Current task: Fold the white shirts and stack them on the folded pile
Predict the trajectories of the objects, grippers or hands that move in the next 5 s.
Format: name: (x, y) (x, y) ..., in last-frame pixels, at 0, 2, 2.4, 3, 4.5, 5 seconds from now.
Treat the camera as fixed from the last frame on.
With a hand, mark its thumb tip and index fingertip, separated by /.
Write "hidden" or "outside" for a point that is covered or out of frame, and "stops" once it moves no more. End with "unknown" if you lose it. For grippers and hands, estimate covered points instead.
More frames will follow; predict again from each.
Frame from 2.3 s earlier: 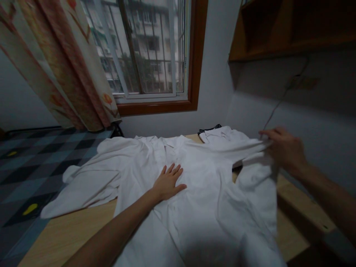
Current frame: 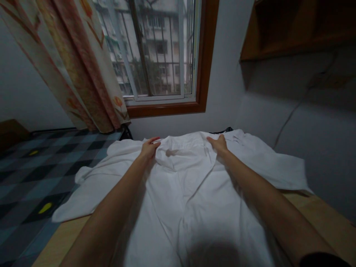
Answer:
white button-up shirt: (188, 199) (191, 194) (191, 202) (192, 205) (194, 208) (194, 211)
left hand: (163, 143)/(161, 138) (174, 137)/(173, 137) (185, 162)/(185, 152) (185, 156)/(183, 151) (191, 168)/(183, 157) (190, 175)/(186, 163)

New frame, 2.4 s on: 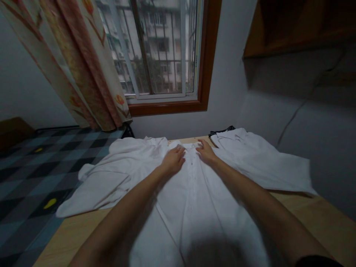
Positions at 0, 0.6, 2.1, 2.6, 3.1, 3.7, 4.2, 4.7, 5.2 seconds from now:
white button-up shirt: (192, 200) (193, 203) (195, 206) (195, 209) (191, 200) (192, 197) stops
left hand: (186, 160)/(187, 150) (186, 154)/(184, 149) (192, 167)/(185, 155) (191, 174)/(187, 161) (179, 151)/(180, 145) (183, 148)/(184, 147) (185, 148)/(183, 146) stops
right hand: (197, 149)/(196, 139) (201, 170)/(199, 163) (203, 185)/(199, 172) (199, 155)/(199, 148) (191, 153)/(191, 150) (195, 149)/(192, 144) (189, 148)/(191, 148) stops

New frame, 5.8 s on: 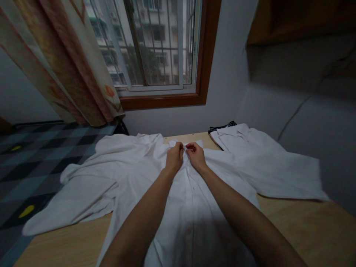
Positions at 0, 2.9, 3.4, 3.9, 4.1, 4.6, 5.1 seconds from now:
white button-up shirt: (190, 202) (191, 192) (188, 191) (192, 199) (192, 206) (198, 222) (199, 227)
left hand: (181, 149)/(183, 148) (176, 140)/(172, 137) (179, 145)/(172, 134) (186, 155)/(183, 146) (183, 155)/(181, 146) (188, 227)/(192, 197) outside
right hand: (187, 149)/(187, 147) (199, 132)/(201, 134) (190, 139)/(195, 130) (194, 171)/(196, 158) (202, 218)/(200, 195) (228, 263)/(215, 226) (232, 251)/(219, 223)

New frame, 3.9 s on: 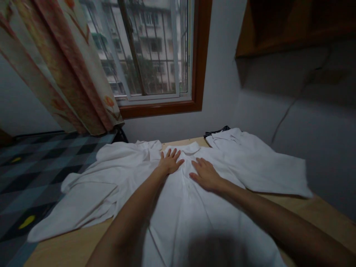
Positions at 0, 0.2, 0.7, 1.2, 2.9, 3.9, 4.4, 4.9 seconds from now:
white button-up shirt: (190, 202) (190, 208) (195, 222) (196, 226) (190, 205) stops
left hand: (184, 160)/(180, 151) (180, 159)/(179, 152) (186, 227)/(190, 199) outside/(208, 265) (182, 165)/(181, 164) (182, 166)/(183, 167) (182, 166)/(184, 169) (185, 163)/(185, 168)
right hand: (191, 174)/(192, 162) (199, 218)/(197, 197) (223, 259)/(211, 225) (228, 247)/(215, 222) (189, 166)/(189, 164) (188, 165)/(186, 162) (187, 163)/(186, 162) (186, 164)/(190, 161)

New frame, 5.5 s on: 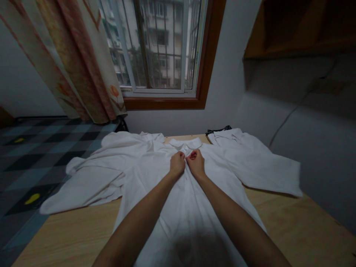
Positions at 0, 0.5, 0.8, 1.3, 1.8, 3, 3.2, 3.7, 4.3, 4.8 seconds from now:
white button-up shirt: (187, 195) (187, 195) (187, 195) (187, 195) (187, 194) (192, 205) (192, 207) (193, 209) (194, 203) (192, 203)
left hand: (183, 156)/(185, 158) (183, 156)/(186, 158) (183, 156)/(186, 159) (183, 157)/(186, 158) (183, 158)/(186, 158) (184, 185)/(180, 183) (192, 199)/(188, 201) outside/(222, 242) (200, 266)/outside (185, 174)/(186, 174)
right hand: (188, 157)/(191, 156) (187, 158)/(188, 158) (187, 158)/(188, 158) (187, 158)/(187, 159) (187, 159)/(188, 160) (192, 173)/(188, 168) (182, 176)/(186, 176) (193, 181)/(194, 174) (193, 172)/(193, 172) (190, 179)/(191, 175)

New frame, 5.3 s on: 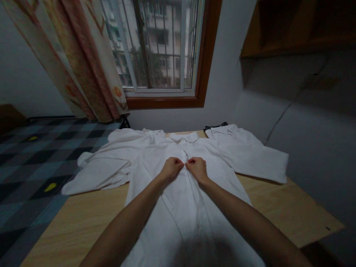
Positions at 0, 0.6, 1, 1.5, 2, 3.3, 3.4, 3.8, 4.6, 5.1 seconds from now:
white button-up shirt: (189, 189) (189, 190) (189, 190) (188, 190) (189, 190) (186, 183) (187, 180) (189, 175) (191, 181) (191, 184)
left hand: (182, 165)/(182, 168) (183, 167)/(182, 169) (185, 167)/(183, 170) (184, 164)/(184, 167) (185, 165)/(184, 167) (129, 141)/(129, 141) (126, 139)/(125, 140) (148, 143)/(148, 140) outside/(190, 221) outside/(168, 261)
right hand: (187, 164)/(186, 163) (187, 165)/(184, 164) (185, 165)/(184, 165) (186, 165)/(185, 165) (187, 165)/(185, 167) (245, 127)/(247, 127) (246, 121)/(247, 122) (229, 135)/(227, 129) (215, 259)/(209, 259) outside/(232, 264)

